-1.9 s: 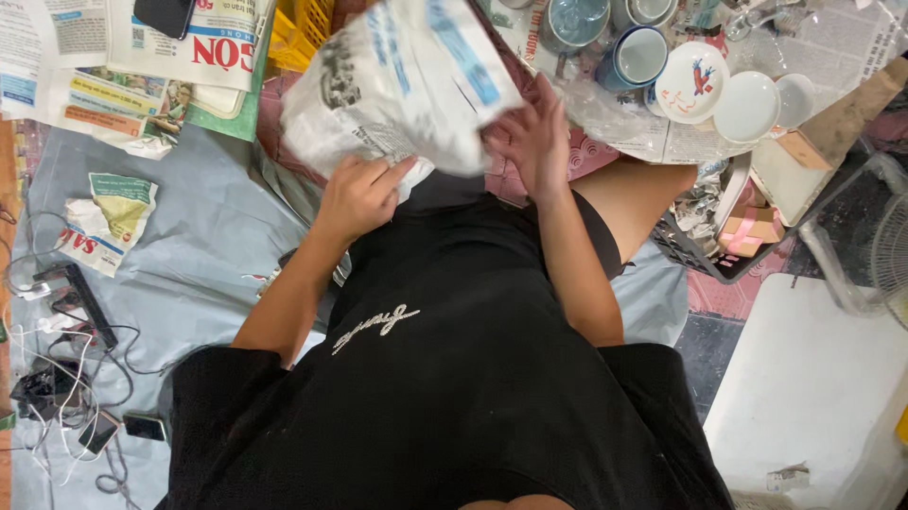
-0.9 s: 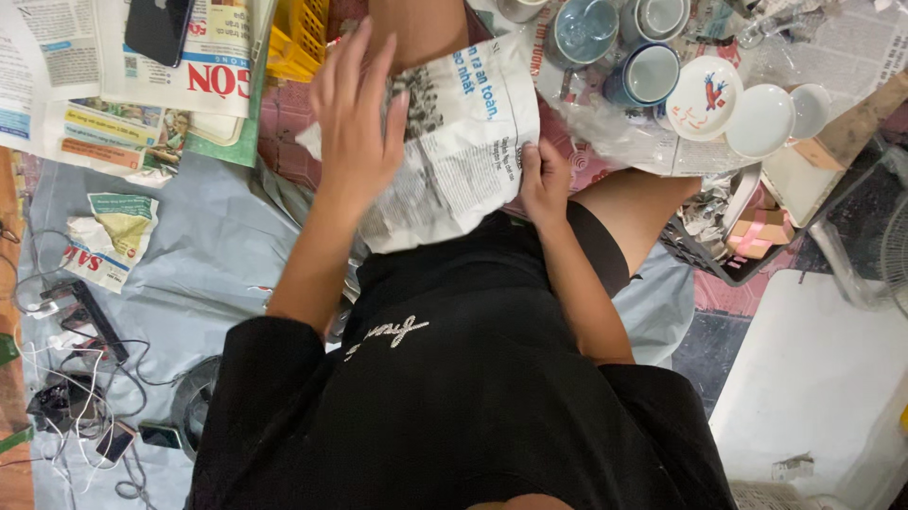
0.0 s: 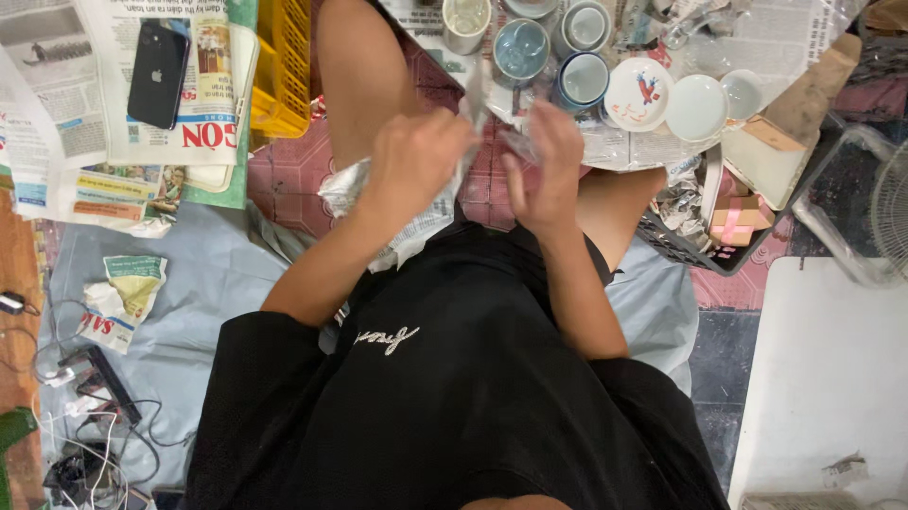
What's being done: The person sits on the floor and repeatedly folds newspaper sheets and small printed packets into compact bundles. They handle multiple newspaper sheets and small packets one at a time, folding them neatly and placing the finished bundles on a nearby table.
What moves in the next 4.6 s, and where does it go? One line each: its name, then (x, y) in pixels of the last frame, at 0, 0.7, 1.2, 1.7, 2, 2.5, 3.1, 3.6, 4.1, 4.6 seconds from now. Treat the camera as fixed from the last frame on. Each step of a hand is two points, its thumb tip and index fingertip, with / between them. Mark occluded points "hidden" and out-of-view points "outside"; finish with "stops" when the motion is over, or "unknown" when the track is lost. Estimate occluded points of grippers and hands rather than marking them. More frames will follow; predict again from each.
newspaper sheet with blue headline: (426, 191) (493, 199) (496, 141) (457, 129) (479, 214) (462, 192) (419, 147) (401, 131) (398, 148) (391, 143)
left hand: (478, 142)/(465, 139) (446, 181)/(430, 167) (457, 179)/(465, 138) (438, 192)/(457, 179) (420, 201)/(438, 189) (404, 182)/(404, 174) (372, 155)/(356, 151) (362, 136)/(359, 130) (438, 222)/(444, 172) (444, 222)/(443, 180)
right hand: (509, 153)/(532, 114) (575, 191)/(577, 183) (541, 200)/(533, 181) (517, 220)/(517, 195) (530, 214)/(540, 184) (531, 212)/(522, 186) (483, 115)/(511, 76) (464, 87)/(462, 83) (454, 60)/(447, 76) (403, 144)/(381, 96)

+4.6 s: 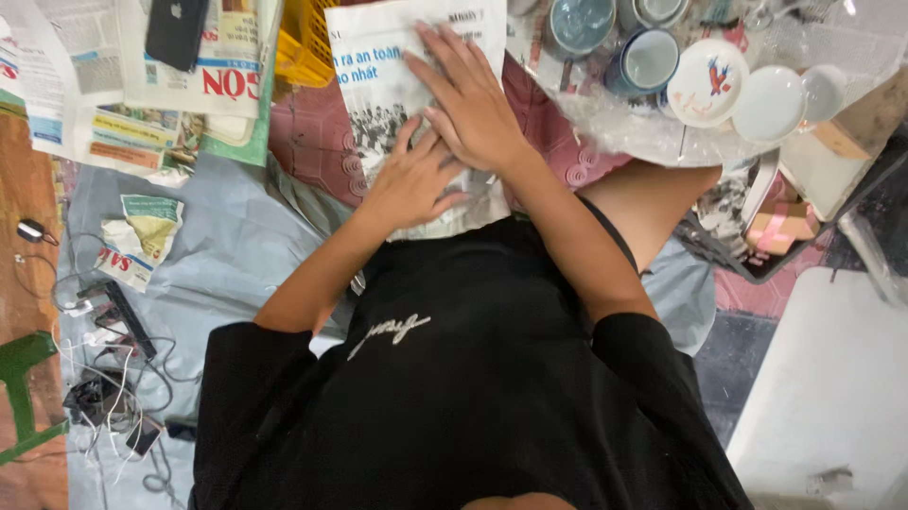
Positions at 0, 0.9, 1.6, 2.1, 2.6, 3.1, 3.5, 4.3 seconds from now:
newspaper sheet with blue headline: (418, 113) (430, 127) (434, 127) (434, 123) (446, 123) (445, 122) (446, 162) (444, 161)
left hand: (468, 204)/(471, 159) (411, 96)/(383, 41) (400, 97)/(375, 40) (383, 119)/(358, 89) (388, 138)/(384, 131) (388, 127)/(390, 115) (369, 145)/(389, 142) (387, 136)/(387, 125)
right hand: (432, 115)/(413, 59) (434, 92)/(439, 26) (455, 103)/(467, 36) (470, 129)/(483, 97) (497, 121)/(498, 112) (499, 124)/(501, 106) (499, 137)/(495, 132) (482, 152)/(497, 106)

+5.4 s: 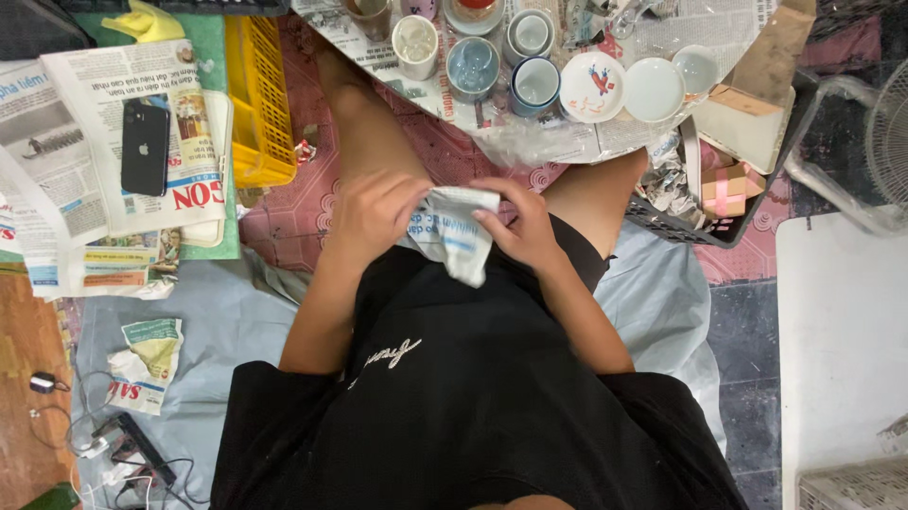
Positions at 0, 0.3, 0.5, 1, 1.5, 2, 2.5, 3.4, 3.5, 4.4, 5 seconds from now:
newspaper sheet with blue headline: (454, 229) (462, 234) (461, 223) (462, 227) (476, 218) (453, 209) (464, 218) (475, 203) (478, 207) (469, 213) (438, 216)
left hand: (424, 194)/(426, 186) (433, 212)/(440, 199) (423, 211)/(412, 199) (396, 223)/(366, 217) (440, 236)/(430, 194) (422, 225)/(429, 208) (433, 232)/(441, 217) (445, 196)/(447, 183) (439, 208)/(444, 189) (423, 194)/(427, 194) (385, 226)/(404, 200)
right hand: (477, 211)/(476, 187) (493, 203)/(488, 194) (521, 193)/(513, 185) (535, 196)/(530, 194) (529, 200)/(524, 198) (480, 233)/(475, 197) (493, 222)/(482, 197) (492, 213)/(492, 178) (491, 214)/(492, 180) (495, 207)/(503, 183) (481, 205)/(478, 188)

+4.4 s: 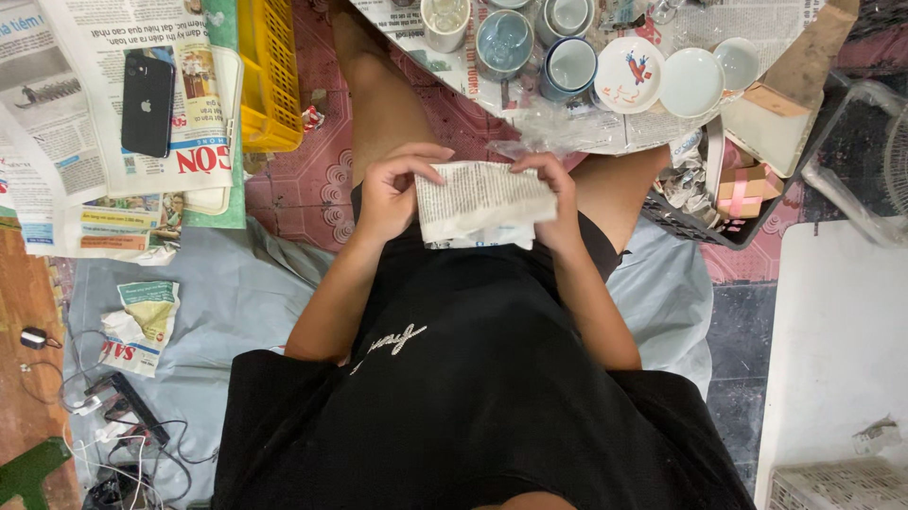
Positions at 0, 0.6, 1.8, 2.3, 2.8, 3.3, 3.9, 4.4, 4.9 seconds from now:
newspaper sheet with blue headline: (482, 203) (453, 204) (456, 231) (467, 180) (448, 173) (457, 166) (473, 173) (479, 164) (482, 156)
left hand: (438, 180)/(442, 180) (400, 211)/(422, 186) (447, 226)/(452, 200) (441, 185)/(440, 171) (421, 171)/(422, 158) (428, 167)/(429, 152) (438, 166)/(453, 161) (456, 156)/(457, 132) (465, 157)/(466, 156)
right hand: (509, 198)/(518, 173) (495, 195)/(494, 178) (484, 202)/(479, 181) (480, 179)/(474, 171) (473, 171)/(470, 161) (479, 164)/(475, 148) (492, 164)/(487, 153) (490, 164)/(503, 128) (497, 163)/(492, 151)

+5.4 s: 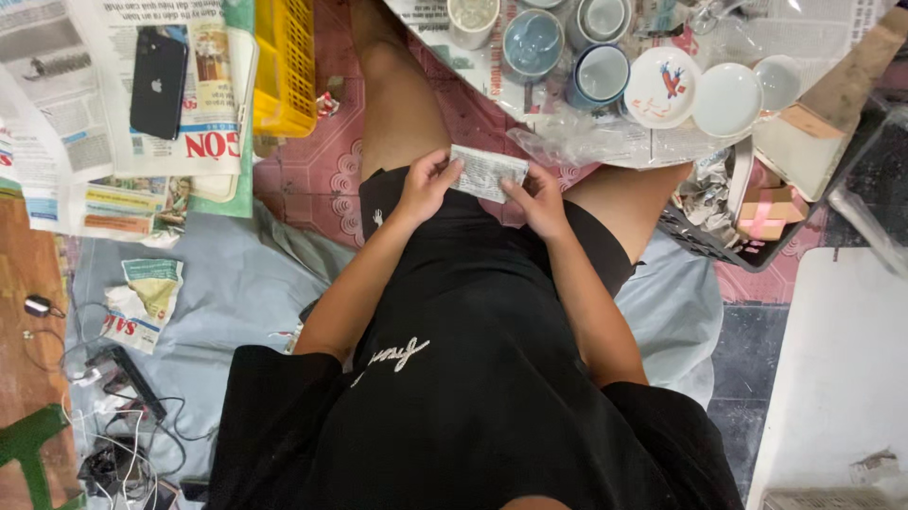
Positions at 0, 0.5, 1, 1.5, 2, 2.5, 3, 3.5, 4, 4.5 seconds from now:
newspaper sheet with blue headline: (487, 173) (490, 174) (483, 177) (480, 183) (480, 188) (481, 194) (484, 204) (492, 177) (497, 185) (498, 190)
left hand: (460, 164)/(467, 162) (475, 161)/(488, 152) (492, 186)/(495, 145) (498, 204)/(498, 158) (495, 186)/(499, 168) (493, 184)/(495, 183) (491, 183)/(493, 185) (491, 186)/(490, 170) (495, 192)/(495, 182) (487, 190)/(486, 188)
right hand: (503, 186)/(501, 172) (502, 186)/(500, 175) (490, 190)/(489, 178) (492, 197)/(487, 180) (488, 200)/(489, 181) (496, 199)/(494, 174) (496, 199)/(496, 183) (516, 175)/(519, 164) (517, 177)/(513, 170) (518, 180)/(517, 173)

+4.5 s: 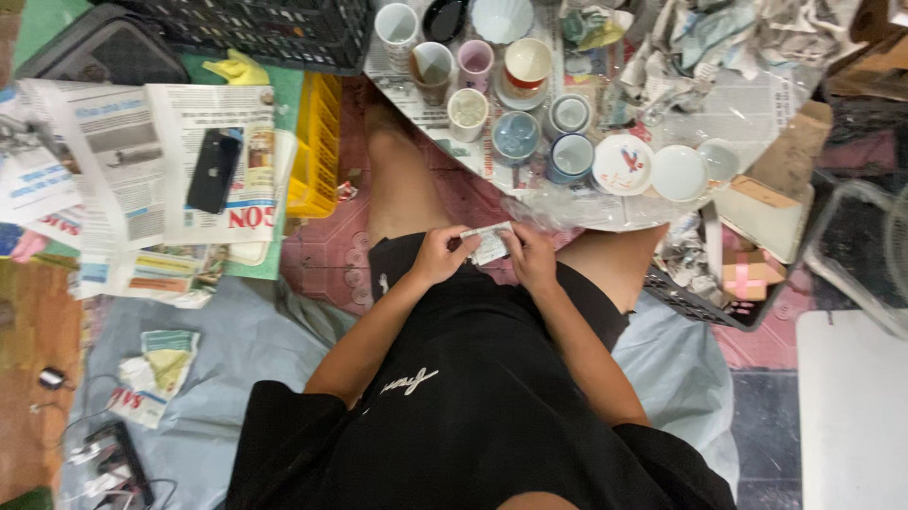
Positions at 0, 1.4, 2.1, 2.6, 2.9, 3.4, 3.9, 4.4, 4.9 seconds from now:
crumpled green and yellow newspaper wrapper: (592, 27) (592, 27) (592, 27) (573, 47) (569, 55) (576, 59) (570, 84) (547, 48) (506, 128)
left hand: (478, 242)/(478, 242) outside (528, 171)/(524, 155) (512, 174)/(503, 152) (514, 170)/(505, 146) (514, 169)/(505, 148) (514, 172)/(506, 152) (514, 137)/(503, 100) (475, 157)/(471, 150)
right hand: (504, 233)/(503, 228) (510, 181)/(508, 163) (608, 95)/(604, 75) (569, 67)/(580, 46) (569, 75)/(582, 51) (578, 82)/(595, 71) (583, 108)/(589, 87) (555, 86)/(564, 49) (503, 135)/(503, 117)

